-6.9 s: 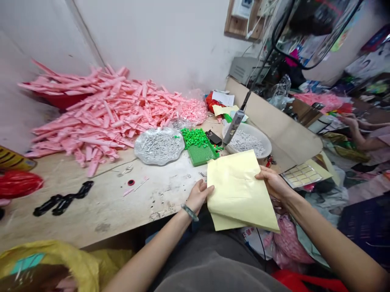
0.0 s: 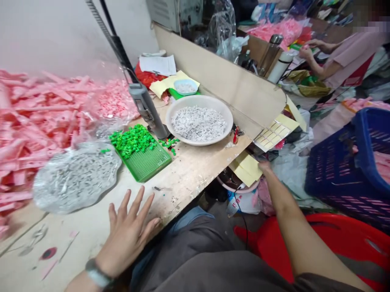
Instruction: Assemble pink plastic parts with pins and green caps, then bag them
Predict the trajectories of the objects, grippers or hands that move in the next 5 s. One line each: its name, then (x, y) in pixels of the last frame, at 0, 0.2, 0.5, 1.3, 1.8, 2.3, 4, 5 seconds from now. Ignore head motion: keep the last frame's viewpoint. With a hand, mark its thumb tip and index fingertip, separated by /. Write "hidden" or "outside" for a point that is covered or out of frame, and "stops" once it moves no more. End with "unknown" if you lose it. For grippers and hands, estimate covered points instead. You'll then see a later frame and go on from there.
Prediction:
left hand: (154, 217)/(157, 193) (164, 220)/(164, 196) (175, 223)/(173, 196) outside outside outside unknown

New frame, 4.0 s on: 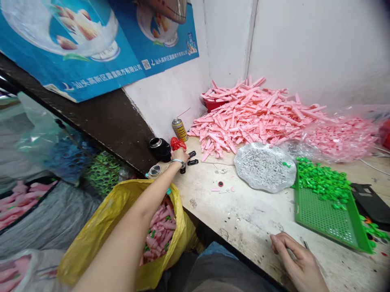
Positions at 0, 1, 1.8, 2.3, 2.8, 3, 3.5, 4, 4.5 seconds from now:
bunch of small black pieces: hidden (193, 163) (180, 169) (175, 170) hidden hidden hidden hidden (154, 167)
round metal flask lid: (155, 171) (155, 171) (150, 166) (147, 162) (167, 166) stops
right hand: (273, 242)/(277, 254) (270, 244)/(274, 255) (242, 220)/(242, 221) (175, 173)/(175, 168) (180, 170)/(180, 166) (199, 174)/(198, 172) (212, 195)/(211, 188) (235, 193)/(237, 199) (213, 210)/(209, 207)

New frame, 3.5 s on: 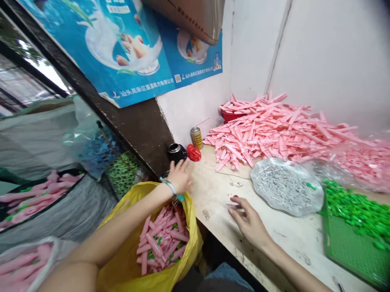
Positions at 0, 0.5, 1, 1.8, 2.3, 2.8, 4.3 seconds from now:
long pink plastic part: hidden hidden hidden (271, 186) (336, 270) (337, 260) (297, 247)
left hand: (192, 182)/(193, 171) (185, 180)/(187, 176) (206, 172)/(208, 167) (271, 184)/(271, 181) (340, 269)/(336, 254) (333, 240)/(325, 239) (297, 225)/(296, 236)
right hand: (230, 208)/(228, 200) (255, 209)/(256, 216) (230, 224)/(226, 220) (338, 247)/(334, 241) (353, 229)/(366, 206) (364, 225)/(352, 219) (311, 180)/(313, 176)

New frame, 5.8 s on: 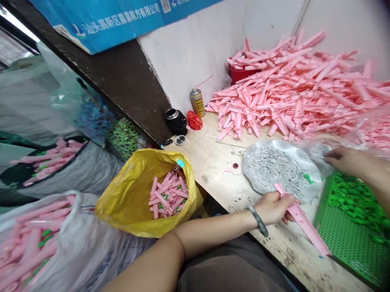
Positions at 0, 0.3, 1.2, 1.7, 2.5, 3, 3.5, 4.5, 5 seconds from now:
long pink plastic part: (302, 220) (300, 211) (292, 194) (293, 195) (297, 205) (298, 206) (296, 203) (296, 207) (290, 196)
left hand: (298, 198)/(300, 210) (296, 191)/(295, 200) (306, 192)/(300, 196) (309, 193)/(303, 197) (304, 196)/(297, 198) (298, 193)/(292, 193) (300, 195)/(293, 193) (299, 193)/(292, 194) (295, 188)/(290, 190)

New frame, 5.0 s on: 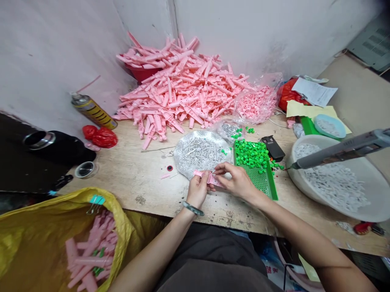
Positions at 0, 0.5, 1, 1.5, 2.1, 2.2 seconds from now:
long pink plastic part: (211, 178) (209, 182) (192, 216) (190, 208) (203, 196) (203, 192)
left hand: (211, 171)/(212, 172) (210, 172)/(211, 174) (184, 193)/(188, 196) (192, 198)/(191, 186) (206, 182)/(204, 175) (203, 179)/(202, 173)
right hand: (219, 175)/(216, 169) (217, 190)/(209, 181) (175, 180)/(178, 180) (184, 182)/(182, 184) (200, 157)/(193, 155) (198, 130)/(193, 127)

